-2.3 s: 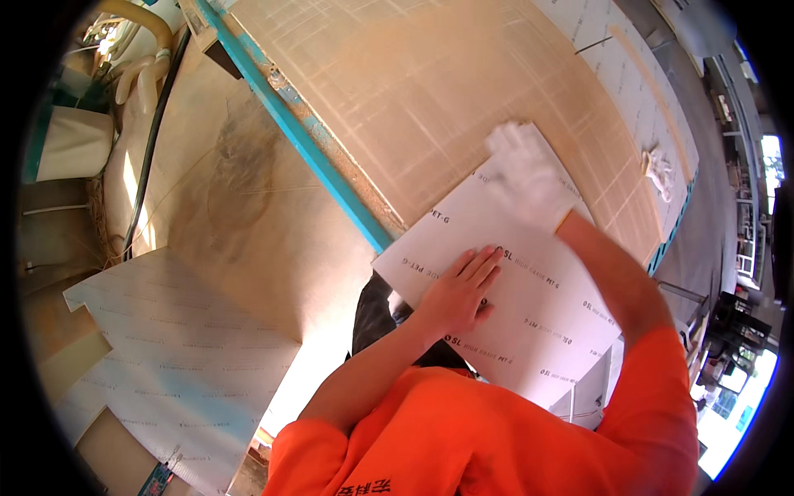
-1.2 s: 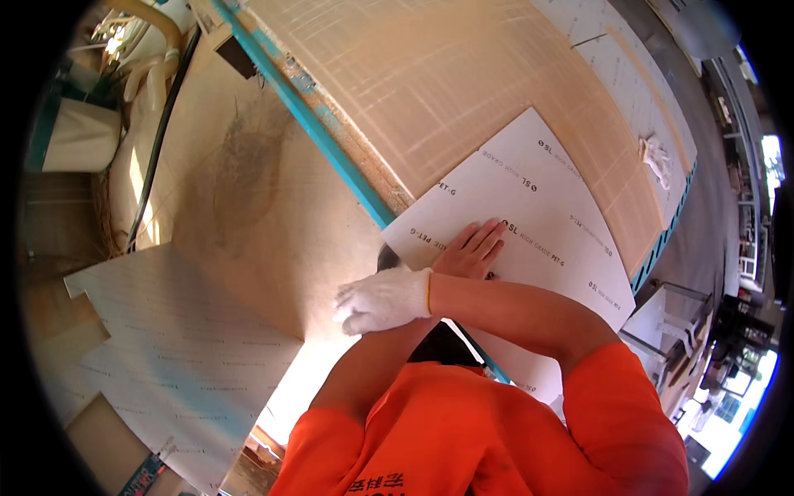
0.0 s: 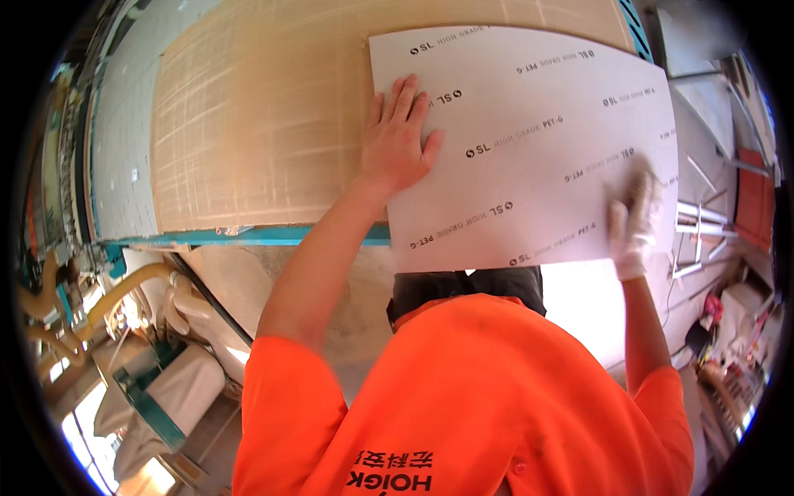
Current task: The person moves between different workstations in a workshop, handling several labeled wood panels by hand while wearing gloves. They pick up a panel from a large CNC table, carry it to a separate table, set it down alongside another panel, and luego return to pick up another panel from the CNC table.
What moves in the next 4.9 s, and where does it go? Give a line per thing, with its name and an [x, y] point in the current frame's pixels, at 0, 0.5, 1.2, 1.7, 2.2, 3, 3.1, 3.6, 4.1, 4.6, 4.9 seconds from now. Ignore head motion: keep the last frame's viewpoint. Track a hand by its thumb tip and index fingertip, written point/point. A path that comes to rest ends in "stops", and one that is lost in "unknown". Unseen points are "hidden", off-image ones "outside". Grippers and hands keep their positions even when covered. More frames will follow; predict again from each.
large white PET-G wood panel: [527, 146] [517, 162] [574, 153] [592, 149] [588, 143] [590, 140] [574, 147] [567, 136] [507, 150] [514, 143] [512, 145]
left hand: [436, 132]/[420, 94] [425, 128]/[414, 89] [389, 131]/[390, 91] [548, 127]/[544, 84] [554, 153]/[553, 105] [559, 152]/[556, 104] [560, 152]/[557, 104] [573, 160]/[567, 119] [512, 257]/[483, 216] [546, 257]/[530, 217] [475, 280]/[460, 263]
right hand: [613, 199]/[642, 171] [531, 217]/[571, 193] [668, 218]/[692, 218] [629, 220]/[653, 198] [634, 94]/[648, 67] [636, 102]/[651, 79] [632, 58]/[645, 47] [652, 254]/[675, 229] [463, 73]/[464, 29] [416, 340]/[379, 335] [523, 258]/[497, 213]

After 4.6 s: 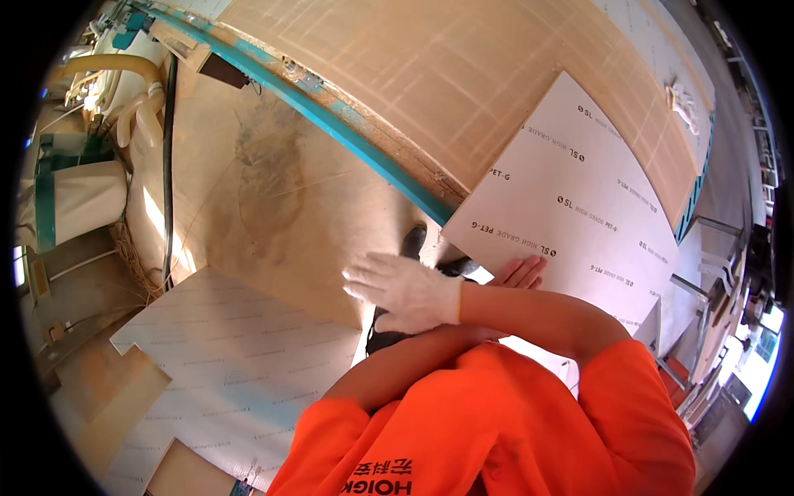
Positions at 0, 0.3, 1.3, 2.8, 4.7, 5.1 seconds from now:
large white PET-G wood panel: [571, 217] [583, 217] [692, 172] [709, 174] [595, 239] [595, 239]
small white label sticker: hidden hidden [675, 173] [655, 149] [379, 235] [469, 186]
left hand: [529, 310]/[541, 273] [465, 289]/[462, 267] [667, 209]/[662, 208] [663, 162]/[657, 162] [361, 254]/[373, 254] [450, 211]/[463, 213]
right hand: [388, 305]/[362, 277] [524, 297]/[542, 251] [740, 272]/[742, 256] [750, 264]/[750, 248] [575, 207]/[607, 182] [438, 337]/[440, 299]

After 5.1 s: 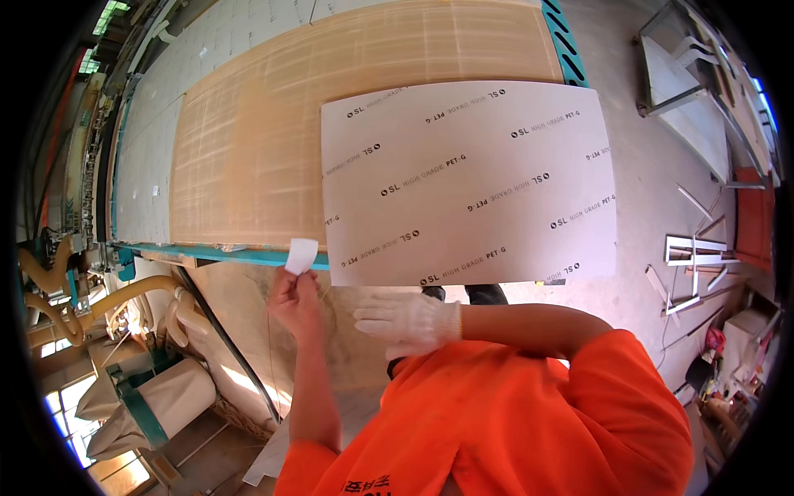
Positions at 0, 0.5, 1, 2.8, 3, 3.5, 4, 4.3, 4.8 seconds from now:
large white PET-G wood panel: [469, 180] [478, 179] [475, 183] [724, 155] [741, 178] hidden hidden outside outside
small white label sticker: [300, 255] [455, 185] [454, 185] hidden hidden hidden hidden hidden hidden
left hand: [304, 276]/[310, 272] [446, 214]/[446, 199] [479, 252]/[462, 207] [722, 147]/[700, 92] unknown
right hand: [391, 354]/[364, 328] [528, 272]/[533, 243] [513, 282]/[524, 241] unknown

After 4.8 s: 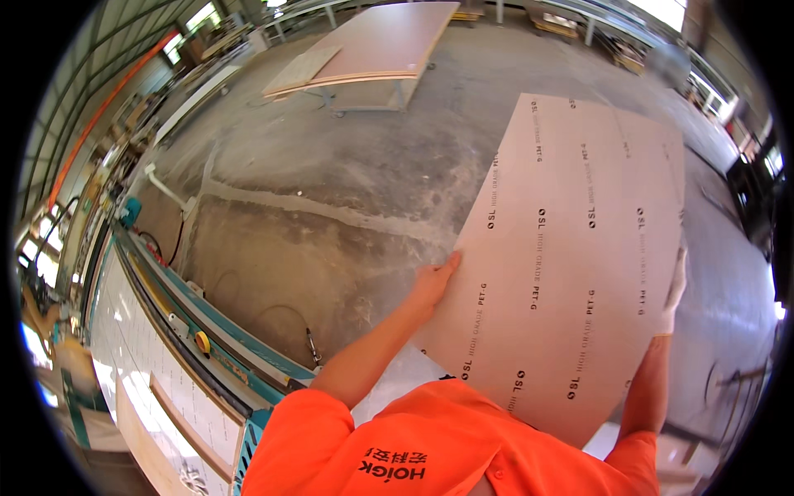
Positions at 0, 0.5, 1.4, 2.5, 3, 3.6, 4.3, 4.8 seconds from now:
large white PET-G wood panel: [564, 254] [415, 128] [329, 90] [314, 85] [309, 83] [310, 86] [308, 82] hidden
left hand: [459, 254]/[459, 276] [343, 159]/[347, 180] [286, 98]/[286, 111] [321, 85]/[324, 78] [310, 101]/[314, 97] [298, 106]/[297, 100] [341, 135]/[347, 140] [396, 131]/[397, 133]

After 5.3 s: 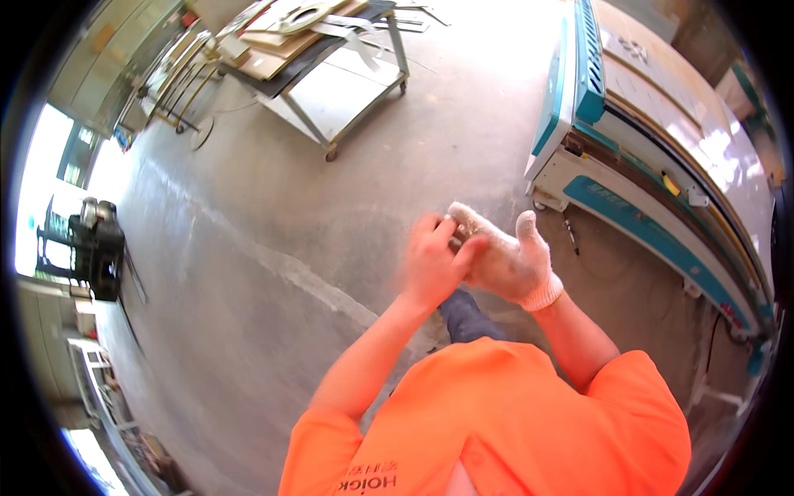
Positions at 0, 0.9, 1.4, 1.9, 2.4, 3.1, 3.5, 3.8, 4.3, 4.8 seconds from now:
white PET-G wood panel with label: hidden [737, 136] [737, 136] [737, 136] [737, 136] [737, 136] [737, 136] [737, 136] [734, 132] [730, 111]
left hand: [467, 238]/[454, 233] [522, 2]/[520, 8] outside outside outside [649, 27]/[656, 32] [690, 67]/[691, 73] [713, 107]/[711, 110] [716, 114]/[714, 116] [706, 103]/[703, 105]
right hand: [535, 206]/[454, 214] outside outside outside outside [641, 19]/[643, 23] [677, 44]/[678, 51] [686, 59]/[687, 65] [707, 94]/[705, 100] [709, 89]/[707, 95]

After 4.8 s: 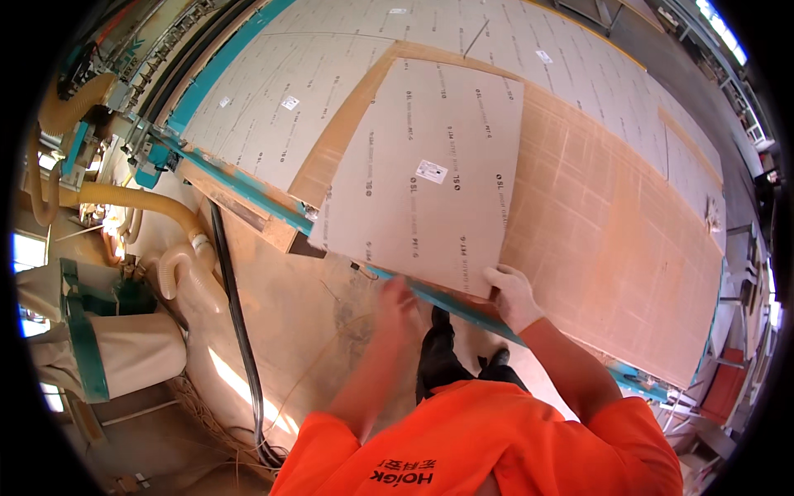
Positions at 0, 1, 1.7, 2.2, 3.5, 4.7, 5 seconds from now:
white PET-G wood panel with label: [432, 169] [650, 303] [644, 296] [632, 296] [601, 290] [615, 271] [609, 264]
left hand: [400, 280]/[407, 280] [606, 328]/[612, 308] [607, 314]/[618, 286] [592, 274]/[596, 249] [534, 236]/[530, 209] [564, 315]/[567, 290] [568, 323]/[570, 293]
right hand: [485, 267]/[473, 263] [626, 378]/[647, 361] [629, 366]/[648, 343] [623, 369]/[644, 357] [614, 231]/[633, 219] [556, 176]/[571, 158] [631, 239]/[644, 228]

